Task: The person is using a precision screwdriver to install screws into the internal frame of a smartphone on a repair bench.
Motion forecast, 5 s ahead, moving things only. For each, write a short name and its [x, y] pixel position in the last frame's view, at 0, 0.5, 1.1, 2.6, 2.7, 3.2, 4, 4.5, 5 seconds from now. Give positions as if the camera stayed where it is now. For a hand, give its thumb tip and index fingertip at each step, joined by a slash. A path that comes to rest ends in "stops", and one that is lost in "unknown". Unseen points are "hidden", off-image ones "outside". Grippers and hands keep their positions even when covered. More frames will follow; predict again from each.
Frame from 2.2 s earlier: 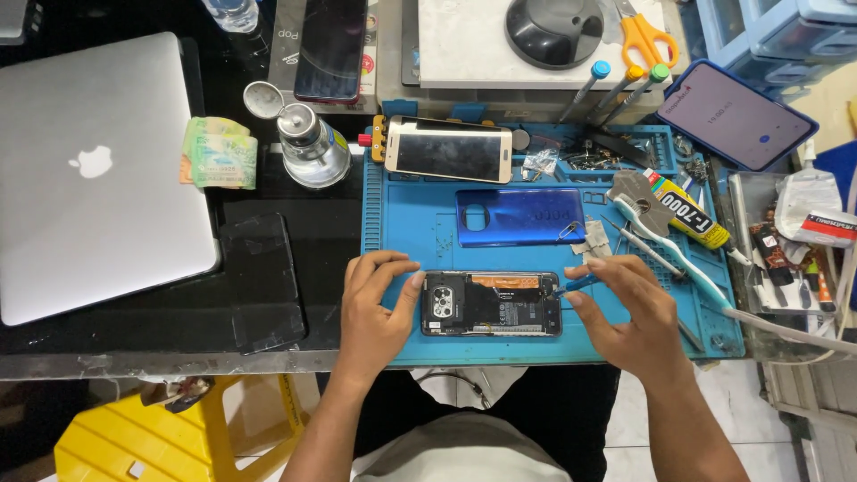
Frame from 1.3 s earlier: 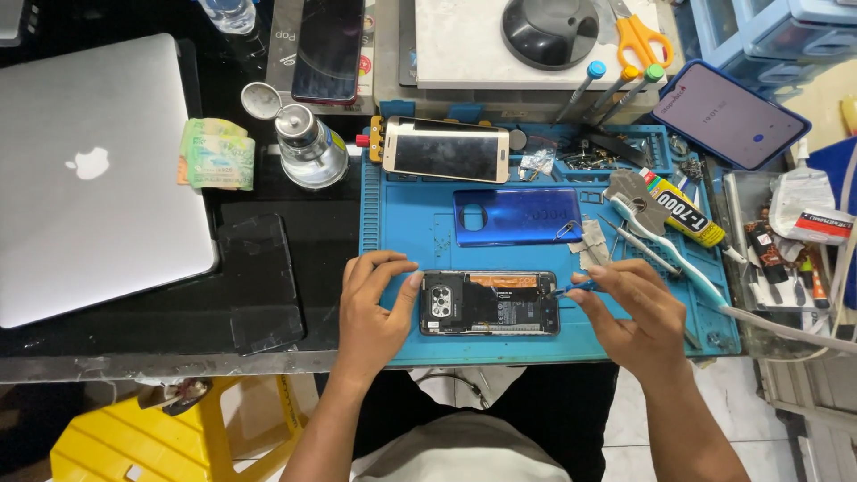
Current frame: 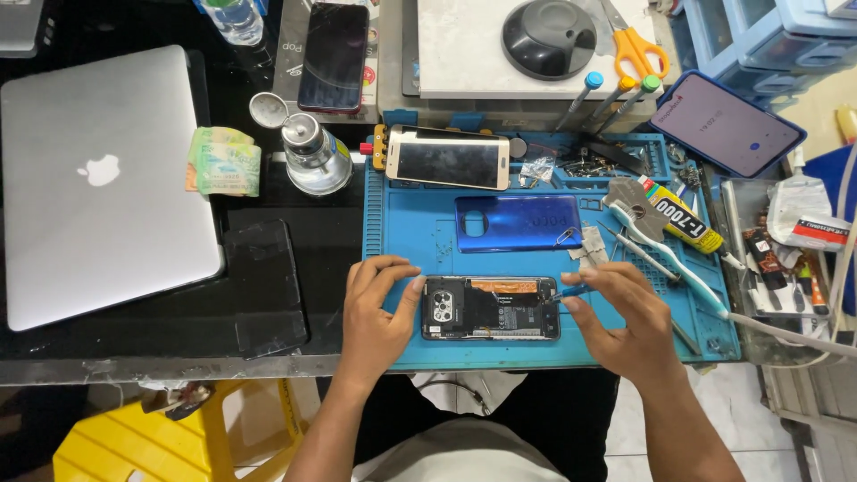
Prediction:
blue precision screwdriver: [576, 289] [574, 288] [573, 287] [566, 289] [566, 290] [514, 199] [539, 206] [618, 288] [616, 287]
right hand: [567, 292]/[575, 271] [566, 293]/[577, 267] [560, 293]/[573, 263] [547, 304]/[562, 272] [549, 302]/[562, 270] [491, 224]/[539, 151] [507, 230]/[562, 155] [602, 295]/[660, 248] [594, 298]/[652, 248]

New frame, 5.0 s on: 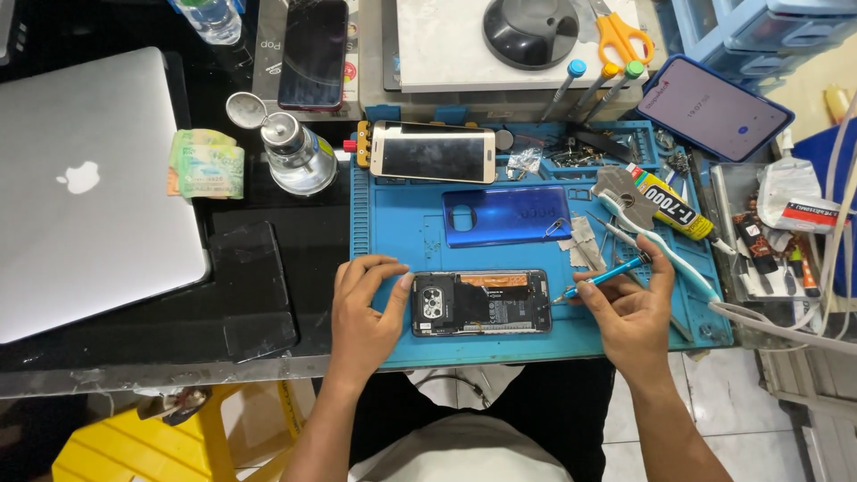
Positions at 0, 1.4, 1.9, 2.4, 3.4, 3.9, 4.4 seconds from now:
blue precision screwdriver: [605, 277] [580, 288] [581, 288] [572, 287] [582, 290] stops
left hand: [408, 276]/[408, 272] [406, 277]/[406, 275] [406, 277]/[406, 277] [405, 277]/[407, 275] [407, 279]/[407, 277] [411, 281]/[409, 275] [415, 250]/[418, 232]
right hand: [584, 289]/[641, 236] [558, 302]/[593, 262] [561, 304]/[589, 264] [557, 301]/[578, 259] [558, 304]/[593, 267] stops

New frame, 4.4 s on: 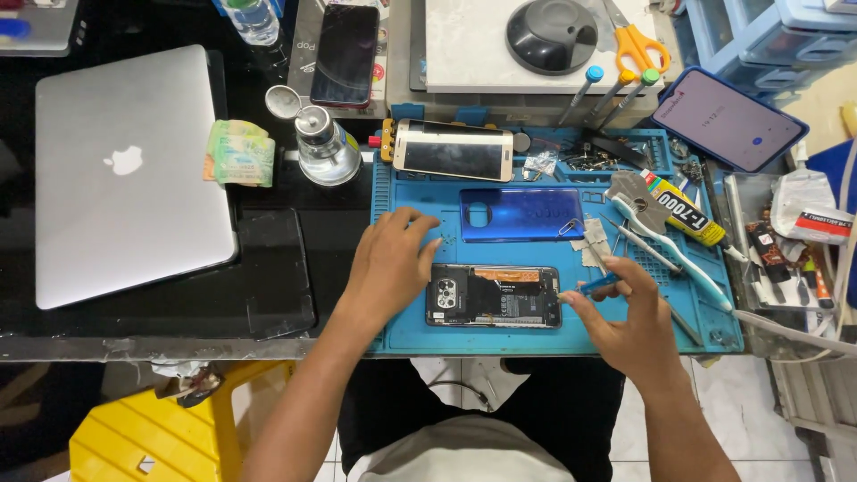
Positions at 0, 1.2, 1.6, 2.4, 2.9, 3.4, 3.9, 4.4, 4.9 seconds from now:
blue precision screwdriver: [597, 283] [591, 284] [582, 287] [473, 174] [509, 182] [613, 265] [616, 289] stops
left hand: [433, 243]/[436, 226] [420, 219]/[422, 219] stops
right hand: [573, 300]/[609, 263] [572, 301]/[601, 262] [567, 301]/[587, 264] [455, 195]/[482, 133] [488, 203]/[526, 136] [596, 272]/[655, 225] [601, 295]/[650, 247] stops

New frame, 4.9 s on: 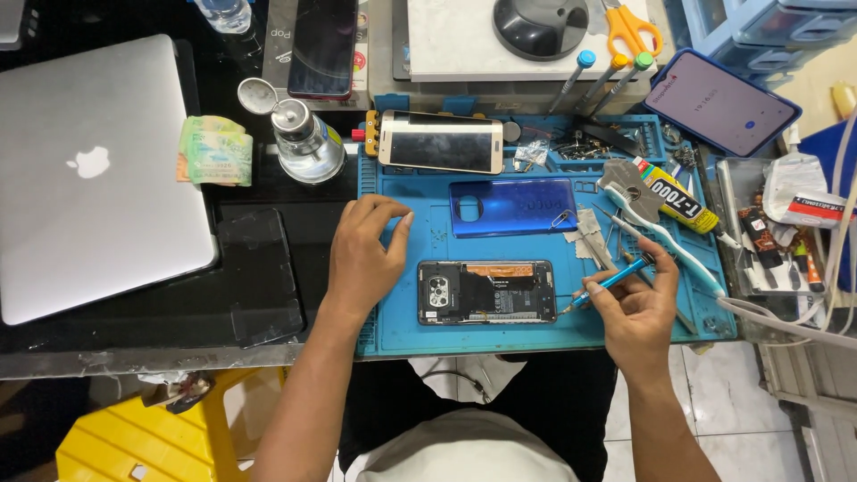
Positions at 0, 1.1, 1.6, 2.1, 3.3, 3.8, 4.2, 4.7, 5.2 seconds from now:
blue precision screwdriver: [612, 281] [602, 305] [597, 308] [591, 306] stops
left hand: [408, 214]/[410, 215] [408, 218]/[410, 216] [556, 366]/[554, 314] [548, 364]/[552, 318] [545, 363]/[555, 321] stops
right hand: [593, 286]/[640, 237] [579, 312]/[621, 287] [571, 320]/[616, 288] [576, 327]/[603, 286] [570, 321]/[600, 297] [572, 325]/[598, 296] [574, 323]/[606, 289] [570, 326]/[595, 292] [567, 325]/[597, 289]

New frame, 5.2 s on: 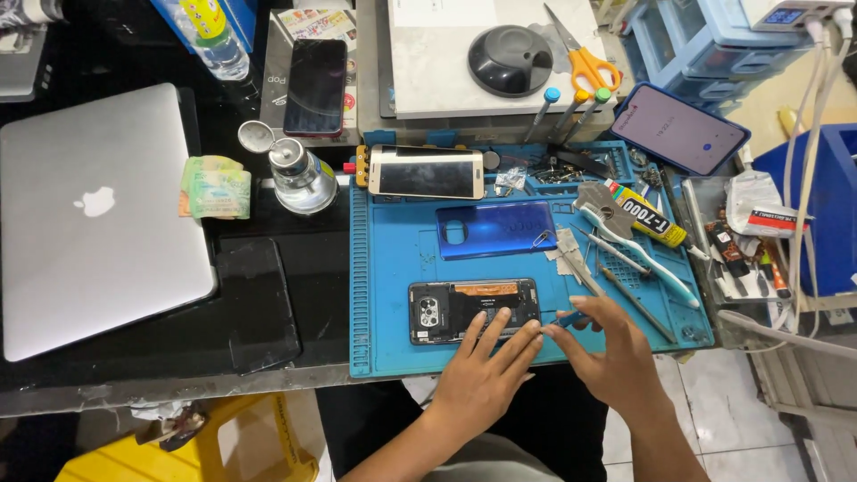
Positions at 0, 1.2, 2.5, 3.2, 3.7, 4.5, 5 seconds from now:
blue precision screwdriver: [568, 319] [574, 312] [584, 304] stops
opened smartphone with exposed internals: [474, 311] [478, 306] [485, 296] stops
left hand: [531, 374]/[542, 336] [515, 343]/[507, 285] [544, 368]/[543, 320] stops
right hand: [552, 339]/[577, 302] [559, 330]/[582, 292] [560, 322]/[599, 289] [561, 318]/[590, 289] [564, 320]/[588, 287] [554, 319]/[578, 295] [560, 321]/[580, 289]

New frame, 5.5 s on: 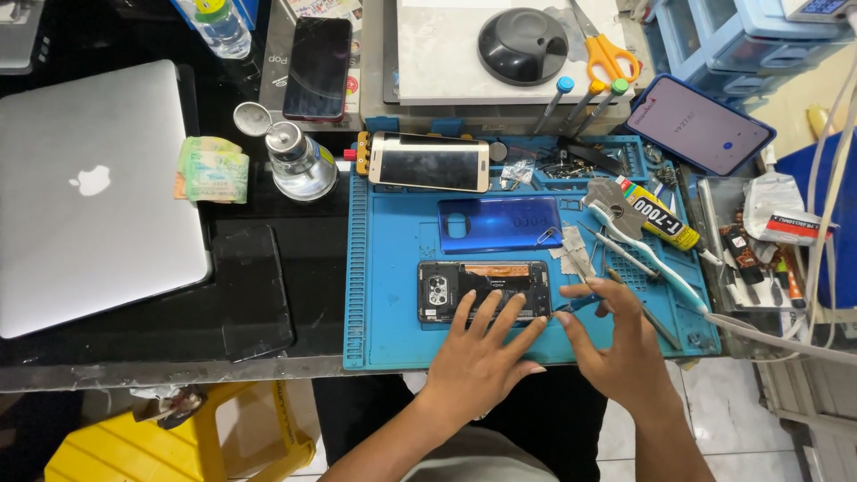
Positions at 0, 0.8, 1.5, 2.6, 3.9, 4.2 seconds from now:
blue precision screwdriver: [581, 303] [593, 257] [444, 192] [485, 225] [486, 224] [500, 219]
left hand: [542, 368]/[542, 320] [536, 360]/[532, 326] [460, 305]/[429, 270] [443, 270]/[434, 264] [442, 265]/[435, 268] [445, 278]/[437, 269]
right hand: [563, 321]/[588, 285] [557, 276]/[638, 216] [429, 211]/[453, 145] [473, 240]/[515, 177] [471, 242]/[512, 177] [481, 239]/[532, 178]

